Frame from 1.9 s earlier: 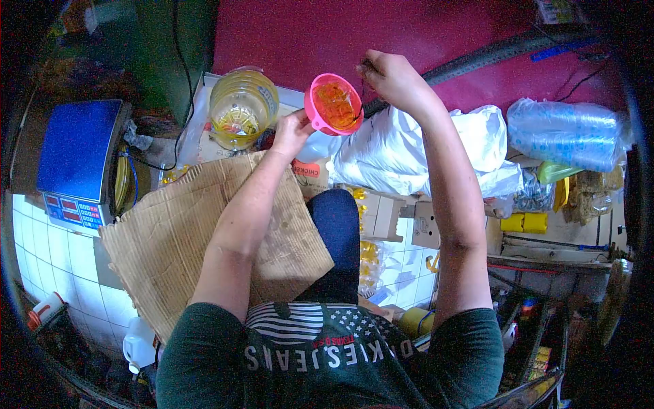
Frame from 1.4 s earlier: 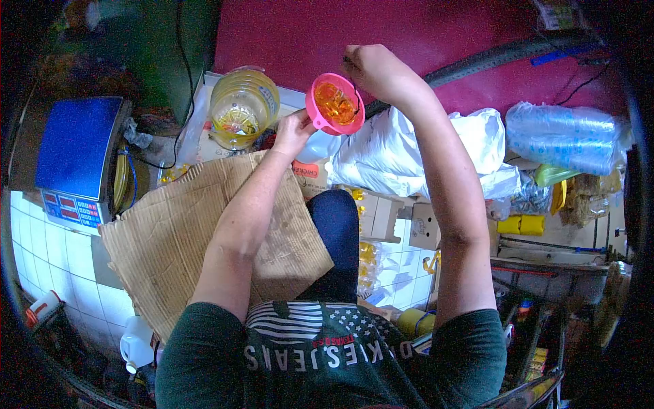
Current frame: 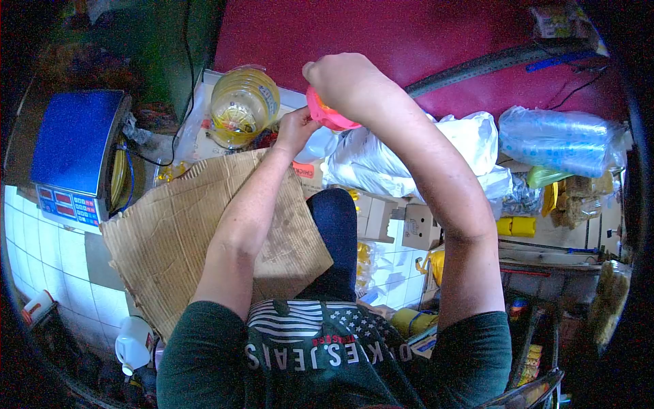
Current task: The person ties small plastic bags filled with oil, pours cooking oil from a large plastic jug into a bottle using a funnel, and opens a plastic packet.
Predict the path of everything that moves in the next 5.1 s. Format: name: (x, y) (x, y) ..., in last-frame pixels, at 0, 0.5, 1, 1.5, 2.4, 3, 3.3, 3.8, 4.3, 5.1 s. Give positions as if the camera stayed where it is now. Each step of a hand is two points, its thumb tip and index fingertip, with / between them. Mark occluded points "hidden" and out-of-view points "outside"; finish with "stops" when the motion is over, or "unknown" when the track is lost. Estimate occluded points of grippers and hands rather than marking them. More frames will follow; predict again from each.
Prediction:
pink plastic funnel: (327, 112) (345, 91) (337, 97) (337, 98) (320, 88) (306, 88) (285, 79) (261, 62) (263, 62) (289, 60)
small glass dipper with wire handle: hidden (353, 97) (347, 91) (360, 90) (369, 72) (362, 65) (356, 63) (251, 120) (246, 132) hidden
small clear plastic bag of oil: hidden hidden hidden hidden hidden (278, 124) (269, 123) hidden hidden (271, 111)
left hand: (323, 121)/(322, 111) (321, 119)/(321, 109) (316, 125)/(316, 115) (317, 126)/(316, 117) (322, 118)/(322, 111) (294, 108)/(289, 99) (277, 106)/(270, 95) (255, 90)/(249, 78) (252, 91)/(247, 81) (282, 89)/(280, 78)
right hand: (326, 87)/(320, 79) (297, 120)/(295, 111) (290, 144)/(289, 141) (295, 144)/(294, 140) (347, 116)/(345, 109) (418, 77)/(413, 72) (411, 88)/(404, 83) (295, 109)/(292, 108) (274, 117)/(279, 111) (328, 92)/(339, 65)

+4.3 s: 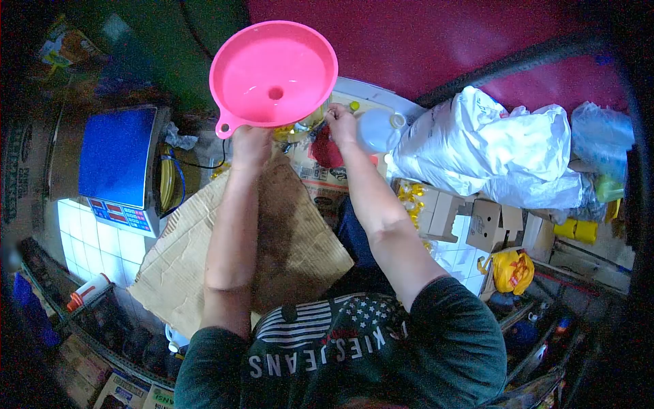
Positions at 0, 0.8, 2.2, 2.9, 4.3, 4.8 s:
pink plastic funnel: (274, 76) (305, 65) (412, 115) (415, 133) stops
small clear plastic bag of oil: hidden (302, 124) (297, 101) (368, 144) (394, 306) (395, 290)
oil-stained cardboard sheet: (250, 243) (250, 243) (250, 243) (293, 239) (321, 297) (321, 297)
left hand: (277, 104)/(271, 91) (311, 98)/(309, 82) (280, 74)/(291, 61) (363, 100)/(381, 77) (394, 311)/(411, 282) (536, 51)/(494, 32)
right hand: (324, 114)/(330, 106) (354, 110)/(364, 72) (409, 135)/(414, 127) (377, 201)/(381, 177) (417, 299)/(419, 296) (405, 287)/(405, 288)

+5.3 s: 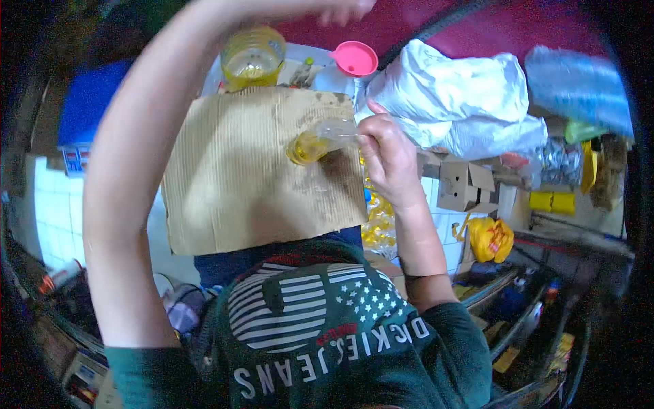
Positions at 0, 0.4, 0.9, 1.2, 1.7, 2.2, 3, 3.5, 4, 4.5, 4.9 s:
small clear plastic bag of oil: (329, 147) (316, 143) (334, 140) (333, 143) (319, 148) (326, 145) (327, 143) (330, 134) (344, 136) (331, 134) (336, 151)

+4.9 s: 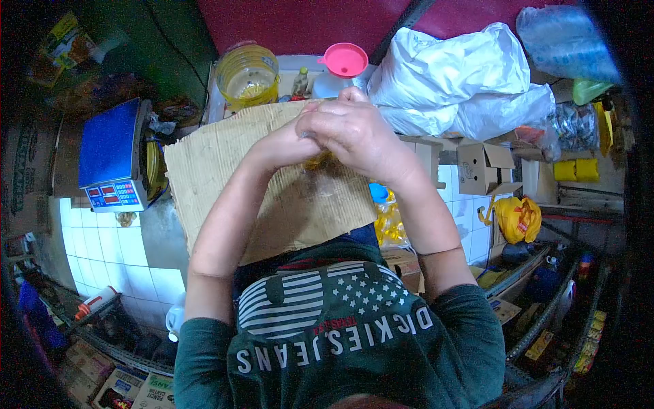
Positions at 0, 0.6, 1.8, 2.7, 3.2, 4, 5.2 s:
small clear plastic bag of oil: (320, 161) (316, 151) (320, 140) (338, 181) (331, 155) (468, 222) (316, 163)
left hand: (336, 137)/(341, 129) (324, 133)/(327, 143) (278, 104)/(288, 105) (331, 170)/(338, 156) (334, 162)/(334, 152) (441, 206)/(475, 166) (317, 161)/(317, 154)
right hand: (322, 131)/(310, 126) (356, 116)/(349, 115) (338, 173)/(354, 144) (349, 162)/(330, 182) (370, 148)/(361, 141) (440, 172)/(425, 157) (328, 152)/(331, 166)

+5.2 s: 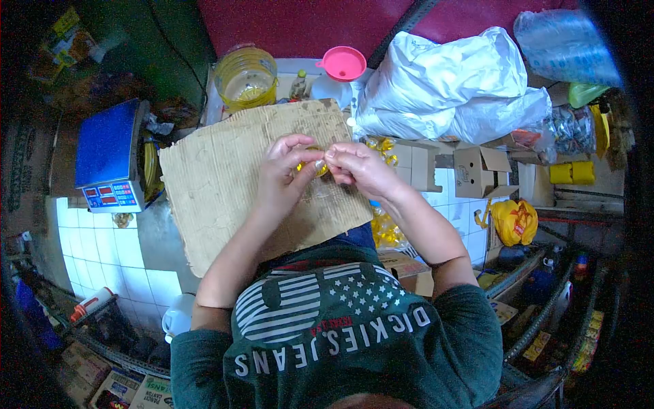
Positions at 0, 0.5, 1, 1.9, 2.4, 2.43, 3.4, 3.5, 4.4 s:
small clear plastic bag of oil: (315, 166) (311, 165) (320, 161) (327, 171) (322, 168) (323, 169) (349, 172) (349, 172) (427, 154)
left hand: (315, 163)/(316, 156) (308, 153)/(309, 146) (314, 156)/(314, 153) (327, 155)/(328, 158) (329, 156)/(324, 151) (329, 157)/(325, 151) (343, 176)/(341, 169) (340, 176)/(338, 168) (270, 126)/(252, 97)
right hand: (327, 154)/(329, 169) (318, 162)/(319, 152) (324, 157)/(327, 153) (338, 171)/(340, 160) (336, 167)/(335, 171) (336, 166)/(335, 172) (359, 165)/(356, 170) (359, 167)/(355, 172) (438, 147)/(432, 148)

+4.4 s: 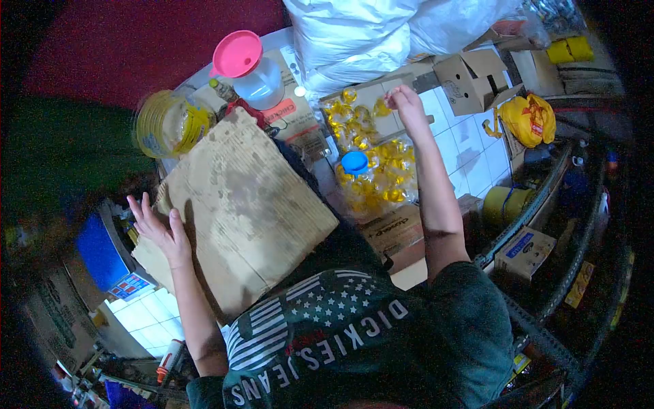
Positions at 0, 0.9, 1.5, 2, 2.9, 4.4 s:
small clear plastic bag of oil: (383, 106) (353, 100) hidden hidden hidden hidden
oil-stained cardboard sheet: (237, 213) (237, 213) (237, 213) (235, 192) (237, 181) (193, 188)
left hand: (174, 207)/(145, 192) (187, 178)/(166, 159) (184, 185)/(161, 165) (224, 212)/(201, 188) (214, 207)/(193, 187) (173, 207)/(157, 193)
right hand: (395, 92)/(388, 96) (354, 105)/(356, 103) (312, 156)/(319, 116) (238, 203)/(226, 175) (272, 219)/(260, 191) (414, 251)/(413, 248)

